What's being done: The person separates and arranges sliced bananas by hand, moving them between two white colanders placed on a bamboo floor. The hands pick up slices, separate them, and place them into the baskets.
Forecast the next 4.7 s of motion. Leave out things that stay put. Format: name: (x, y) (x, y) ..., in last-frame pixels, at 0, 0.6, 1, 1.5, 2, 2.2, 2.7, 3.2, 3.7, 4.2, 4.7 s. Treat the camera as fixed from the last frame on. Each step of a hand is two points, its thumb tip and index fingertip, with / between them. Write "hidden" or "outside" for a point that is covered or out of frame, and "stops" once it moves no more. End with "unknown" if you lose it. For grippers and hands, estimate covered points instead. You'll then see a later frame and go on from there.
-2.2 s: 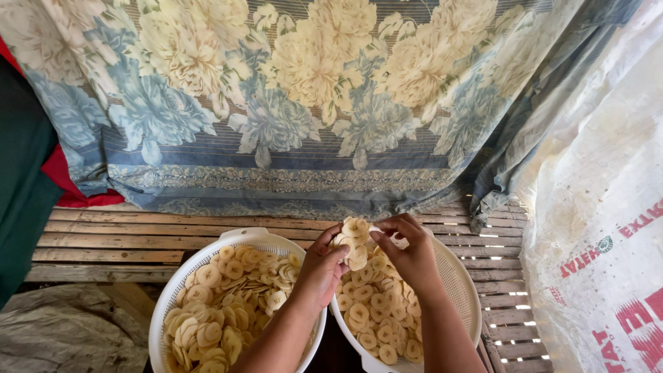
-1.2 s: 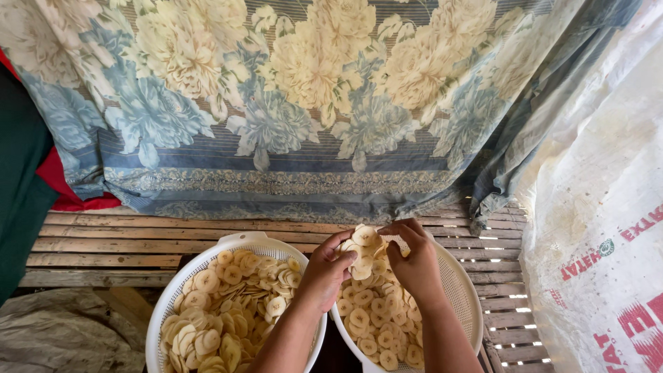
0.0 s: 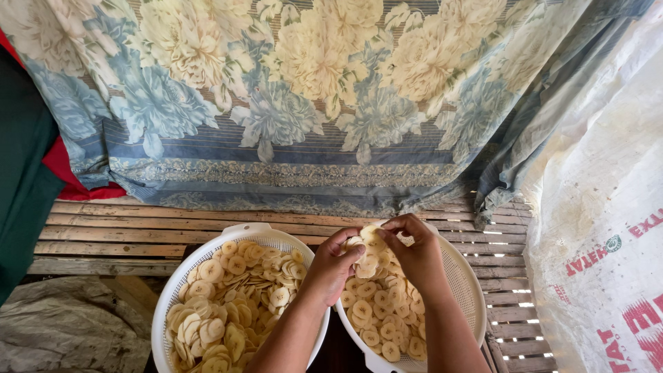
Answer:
bunch of banana slices: (366, 248) (366, 255) (362, 246) (363, 243) (364, 243) (366, 242) (366, 246) (364, 246) (366, 248) (351, 238) (352, 238)
left hand: (364, 248)/(365, 232) (368, 252)/(370, 235) (357, 243)/(360, 224) (357, 242)/(358, 223) (364, 247)/(362, 226) (366, 247)/(364, 229) (363, 244)/(363, 233) (357, 238)/(359, 232) (360, 241)/(361, 237) (342, 230)/(341, 224) (346, 232)/(345, 227)
right hand: (380, 235)/(383, 231) (378, 237)/(377, 224) (389, 233)/(386, 230) (387, 229)/(387, 225) (390, 225)/(390, 222) (385, 228)/(387, 223) (388, 227)/(389, 224) (396, 227)/(395, 225) (385, 233)/(383, 228) (371, 244)/(373, 235) (375, 238)/(377, 234)

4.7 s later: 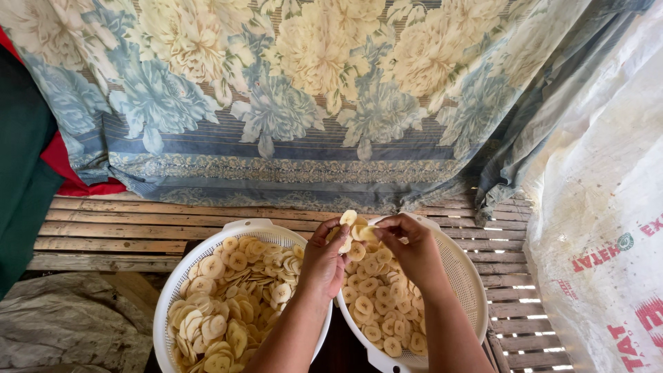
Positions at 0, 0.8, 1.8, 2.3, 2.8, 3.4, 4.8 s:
bunch of banana slices: (353, 234) (353, 231) (352, 231) (367, 244) (356, 237) (365, 244) (360, 236)
left hand: (346, 229)/(346, 223) (357, 237)/(349, 219) (357, 236)/(347, 216) (372, 250)/(369, 228) (359, 238)/(354, 216) (370, 245)/(367, 223) (345, 228)/(359, 216)
right hand: (376, 234)/(378, 230) (387, 230)/(390, 230) (406, 219)/(401, 227) (382, 230)/(379, 218) (376, 236)/(375, 228) (382, 233)/(382, 222) (381, 235)/(374, 233)

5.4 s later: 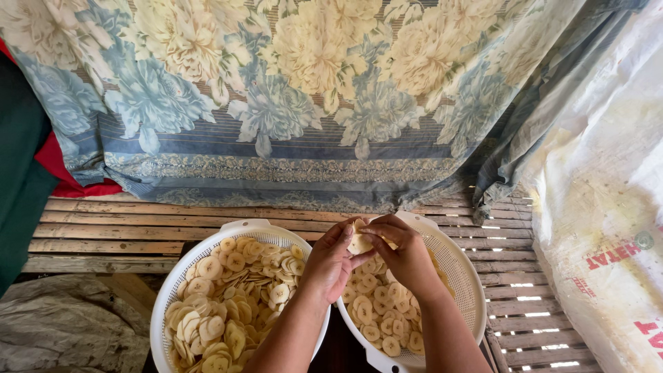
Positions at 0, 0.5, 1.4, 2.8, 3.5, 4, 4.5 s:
bunch of banana slices: (358, 238) (359, 241) (365, 252) (355, 232) (347, 235) (356, 234) (351, 239)
left hand: (348, 228)/(360, 225) (350, 230)/(361, 231) (362, 238)/(358, 241) (354, 241)/(332, 206) (357, 236)/(339, 212) (345, 233)/(331, 200) (346, 233)/(330, 198)
right hand: (371, 238)/(364, 228) (378, 237)/(377, 232) (372, 243)/(371, 231) (397, 221)/(391, 225) (400, 221)/(393, 219) (394, 227)/(392, 221) (405, 220)/(399, 226)

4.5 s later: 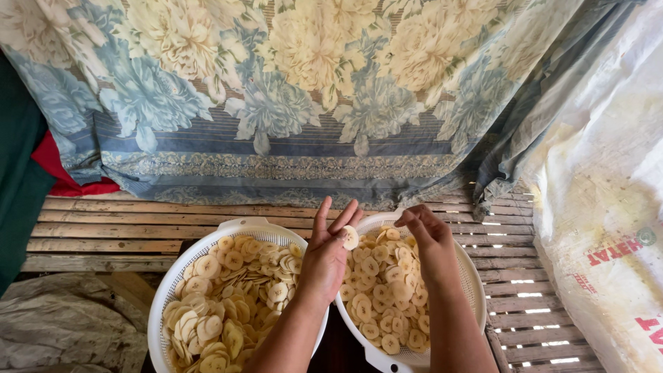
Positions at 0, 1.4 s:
left hand: (343, 231)/(327, 196) (212, 318)/(247, 312)
right hand: (403, 218)/(397, 224) (388, 217)/(383, 223)

